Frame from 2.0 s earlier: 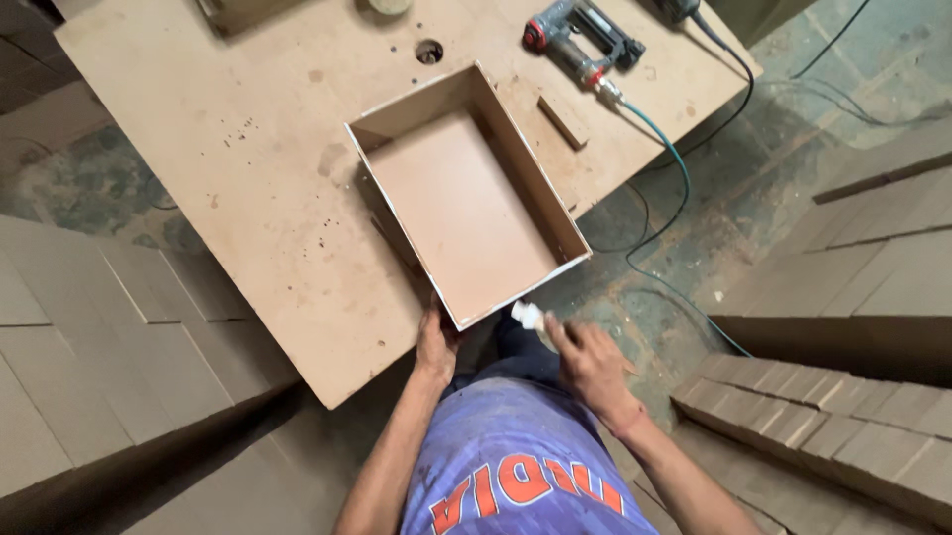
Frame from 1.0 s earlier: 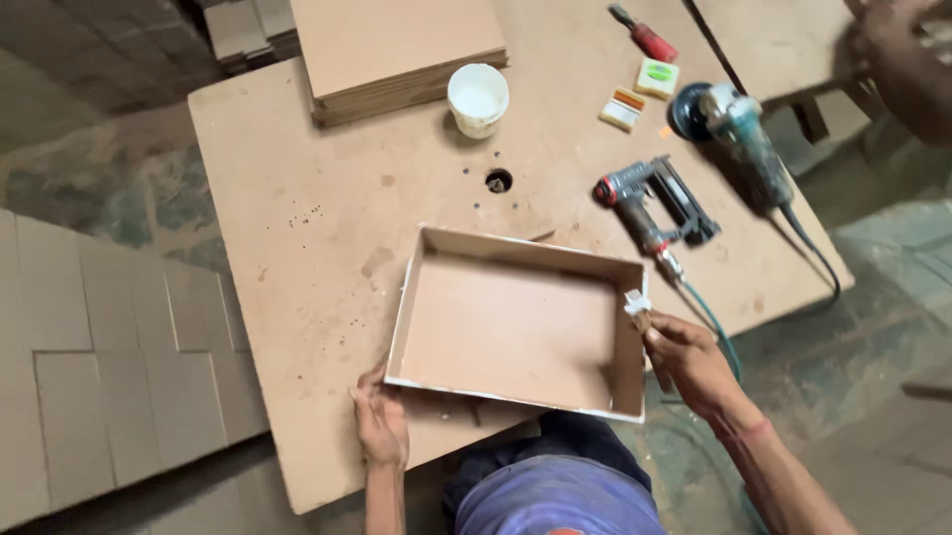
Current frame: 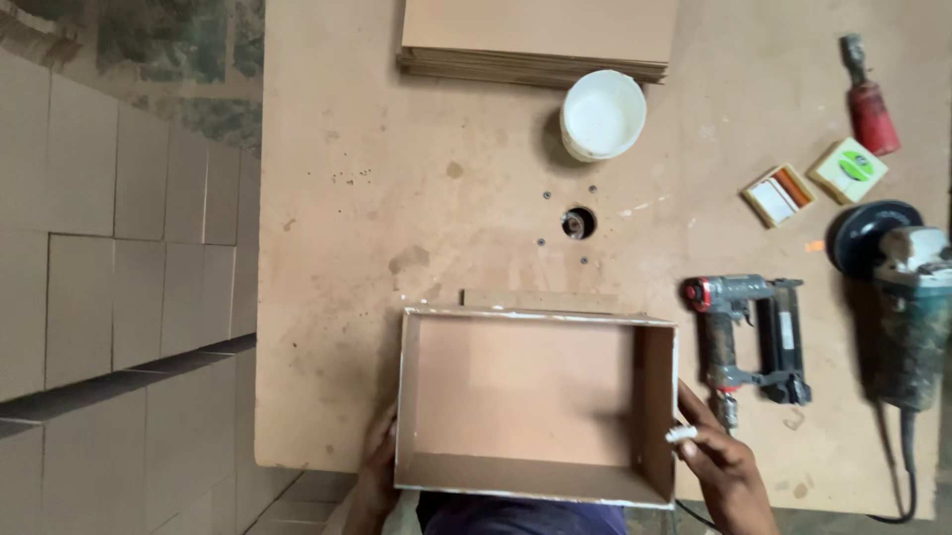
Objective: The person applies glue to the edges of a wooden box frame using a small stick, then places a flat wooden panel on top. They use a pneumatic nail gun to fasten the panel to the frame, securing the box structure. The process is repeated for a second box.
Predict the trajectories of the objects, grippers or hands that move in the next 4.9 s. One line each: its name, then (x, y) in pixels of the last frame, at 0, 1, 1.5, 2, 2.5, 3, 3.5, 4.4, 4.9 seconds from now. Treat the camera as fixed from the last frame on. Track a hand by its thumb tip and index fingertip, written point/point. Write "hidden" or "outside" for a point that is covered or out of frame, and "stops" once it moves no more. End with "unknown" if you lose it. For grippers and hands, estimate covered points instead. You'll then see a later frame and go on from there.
wooden glue stick: (687, 437) (692, 446) (730, 380) (692, 101) (539, 135) (539, 135) hidden hidden hidden
flat wooden panel: (535, 25) (535, 25) (535, 25) (535, 25) outside (397, 18) (517, 464) (560, 412) (566, 423)
left hand: (395, 422)/(410, 398) (402, 403)/(417, 392) (393, 395)/(408, 384) (372, 401)/(384, 388) (365, 399)/(377, 388) (317, 372)/(302, 350) (357, 454)/(350, 405) (461, 411)/(428, 359) (446, 482)/(417, 416)
right hand: (682, 449)/(670, 444) (690, 440)/(676, 445) (725, 387)/(712, 379) (671, 129)/(659, 112) (522, 98)/(539, 28) (488, 35)/(472, 17) (718, 495)/(732, 479) (691, 504)/(720, 466) outside/(720, 519)

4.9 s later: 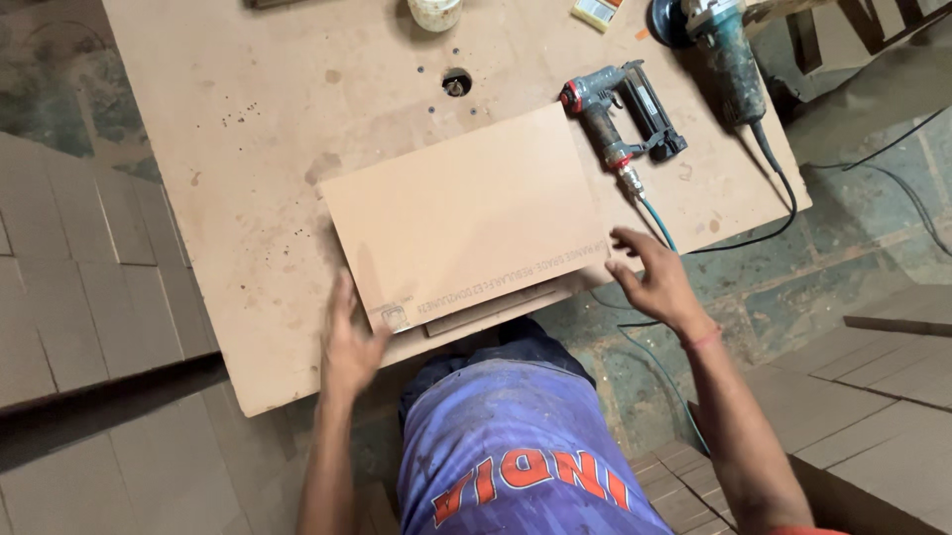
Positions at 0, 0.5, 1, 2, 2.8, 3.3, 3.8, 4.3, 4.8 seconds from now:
flat wooden panel: (467, 217) (471, 216) (470, 220) (473, 223) (477, 209) (483, 213) (490, 216) (480, 218) (475, 219)
pneumatic nail gun: (622, 117) (622, 117) (622, 117) (622, 117) (622, 117) (622, 117) (622, 117) (622, 117) (637, 102)
left hand: (393, 315)/(341, 268) (397, 336)/(377, 309) (353, 326)/(357, 289) (405, 337)/(367, 304) (392, 325)/(379, 312) (389, 327)/(378, 316) stops
right hand: (610, 259)/(616, 228) (612, 261)/(614, 251) (637, 239)/(600, 217) (618, 270)/(623, 243) (618, 250)/(621, 237) (621, 251)/(621, 239) (628, 256)/(629, 245) (657, 198)/(657, 176) (623, 135)/(656, 80)

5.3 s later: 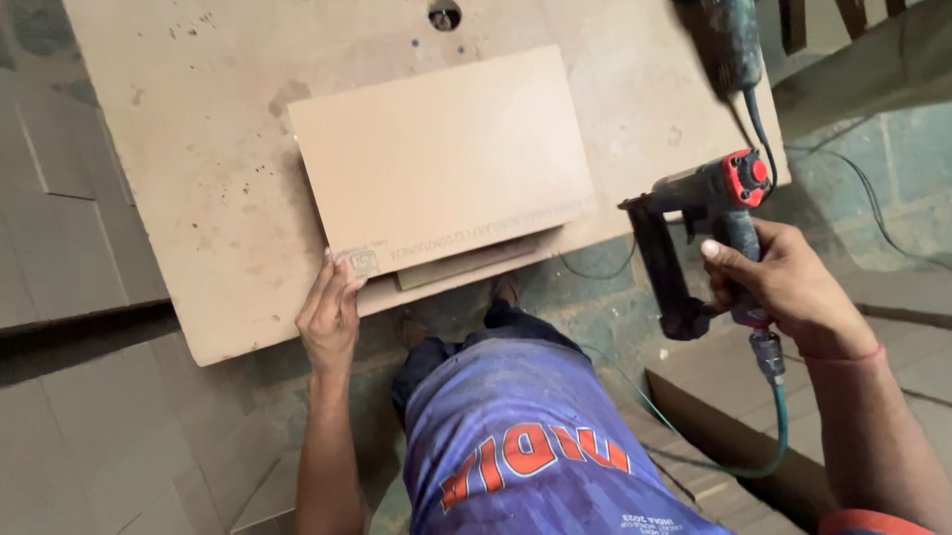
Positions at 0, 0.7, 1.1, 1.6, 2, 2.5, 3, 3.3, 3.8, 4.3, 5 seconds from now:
flat wooden panel: (443, 163) (433, 165) (435, 165) (436, 163) (430, 162) (428, 161) (418, 169) (414, 169) (403, 169) (393, 171) (403, 160)
pneumatic nail gun: (699, 230) (636, 252) (634, 253) (634, 257) (580, 259) (569, 260) (497, 274) (488, 278) (461, 282) (418, 291) (373, 294)
left hand: (353, 275)/(339, 259) (352, 277)/(336, 257) (356, 277)/(338, 259) (355, 277)/(340, 259) (357, 277)/(339, 259) (357, 276)/(339, 259) (355, 281)/(340, 261) (352, 281)/(338, 260) (348, 278)/(335, 261) (350, 278)/(338, 262) (344, 299)/(350, 261)
right hand: (702, 244)/(712, 255) (631, 255)/(645, 281) (631, 257)/(647, 283) (631, 263)/(646, 289) (582, 267)/(600, 290) (567, 266)/(587, 290) (502, 285)/(523, 301) (490, 286)/(509, 302) (464, 291)/(485, 309) (423, 300)/(449, 315) (380, 306)/(408, 318)

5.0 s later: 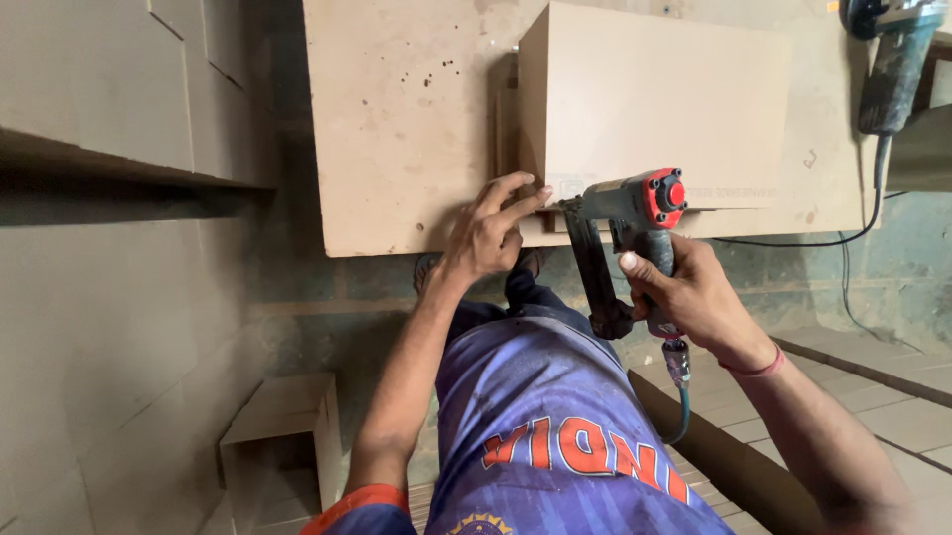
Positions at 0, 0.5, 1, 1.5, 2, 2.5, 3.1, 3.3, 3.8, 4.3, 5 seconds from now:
flat wooden panel: (666, 113) (667, 111) (673, 109) (662, 130) (653, 133) (638, 141) (616, 133) (616, 134) (618, 131) (616, 125) (624, 121)
pneumatic nail gun: (626, 242) (632, 239) (779, 228) (914, 200) (907, 153) (883, 77) (853, 46) (854, 47) (867, 68) (854, 100) (848, 139)
left hand: (502, 227)/(545, 192) (507, 229)/(546, 188) (537, 206)/(538, 186) (609, 138)/(586, 85) (762, 108)/(763, 46) (767, 104)/(763, 56) (769, 99)/(764, 60) (769, 99)/(765, 59) (773, 130)/(751, 66) (764, 159)/(753, 110) (752, 171)/(740, 129)
right hand: (623, 256)/(636, 277) (632, 251)/(641, 268) (770, 250)/(777, 263) (906, 220)/(912, 232) (907, 175)/(901, 168) (898, 102)/(916, 104) (888, 69)/(913, 60) (888, 68)/(912, 58) (898, 90)/(916, 76) (891, 120)/(920, 110) (881, 159)/(901, 147)

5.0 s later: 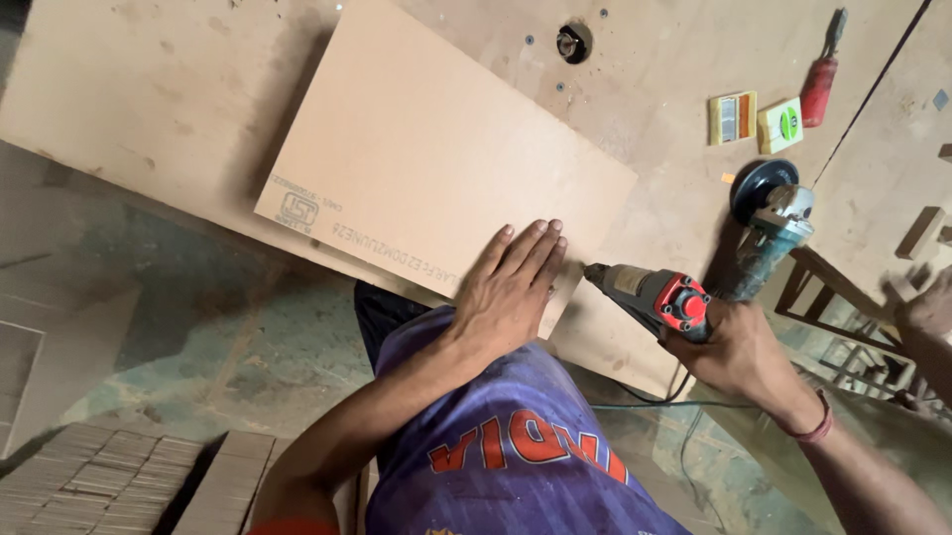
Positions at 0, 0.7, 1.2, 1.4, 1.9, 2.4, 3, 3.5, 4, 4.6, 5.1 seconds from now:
pneumatic nail gun: (654, 300) (642, 337) (624, 354) (625, 356) (644, 354) (650, 200) (645, 181) (644, 184) (640, 183) (582, 135) (575, 128)
left hand: (550, 288)/(556, 237) (536, 295)/(556, 237) (545, 316)/(557, 238) (532, 304)/(558, 239) (537, 259)/(561, 213) (563, 134)/(565, 124) (550, 138)/(564, 129) (557, 133)/(568, 128) (550, 136)/(565, 126) (512, 74)/(512, 81) (501, 82)/(504, 90)
right hand: (671, 335)/(692, 332) (664, 374)/(680, 372) (643, 389)/(660, 387) (647, 391)/(663, 389) (638, 383)/(654, 378) (646, 201)/(636, 227) (640, 177)/(631, 206) (635, 182)/(628, 214) (629, 180)/(625, 212) (568, 134)/(566, 169) (559, 127)/(558, 162)

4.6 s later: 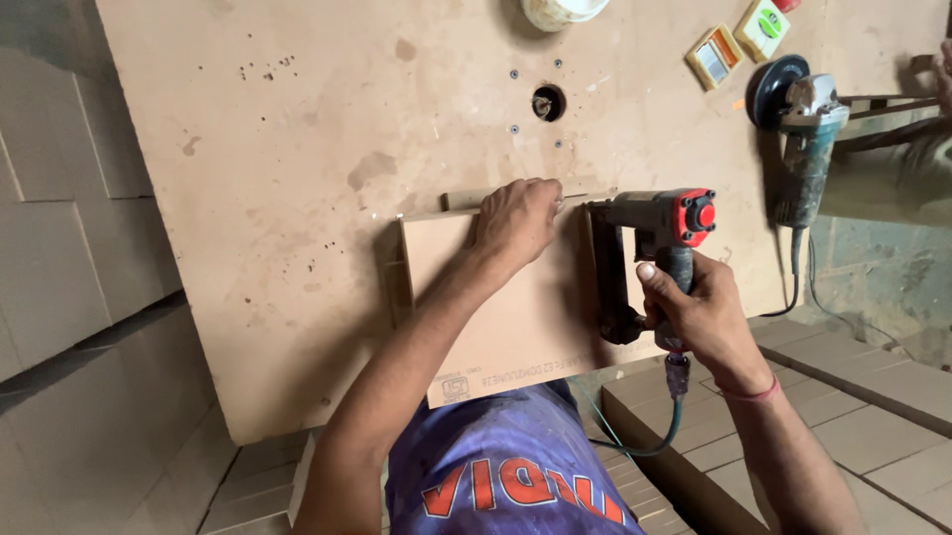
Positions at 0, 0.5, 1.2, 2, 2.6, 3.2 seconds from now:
pneumatic nail gun: (652, 256) (644, 255) (584, 267) (523, 270) (492, 276) (485, 271)
left hand: (551, 202)/(553, 204) (542, 204)/(546, 207) (486, 216)/(485, 219) (426, 225)/(422, 223) (433, 279)/(412, 248) (427, 293)/(413, 265)
right hand: (641, 265)/(651, 287) (632, 266)/(643, 287) (573, 279)/(588, 298) (510, 285)/(529, 299) (486, 298)/(500, 300) (481, 292)/(506, 305)

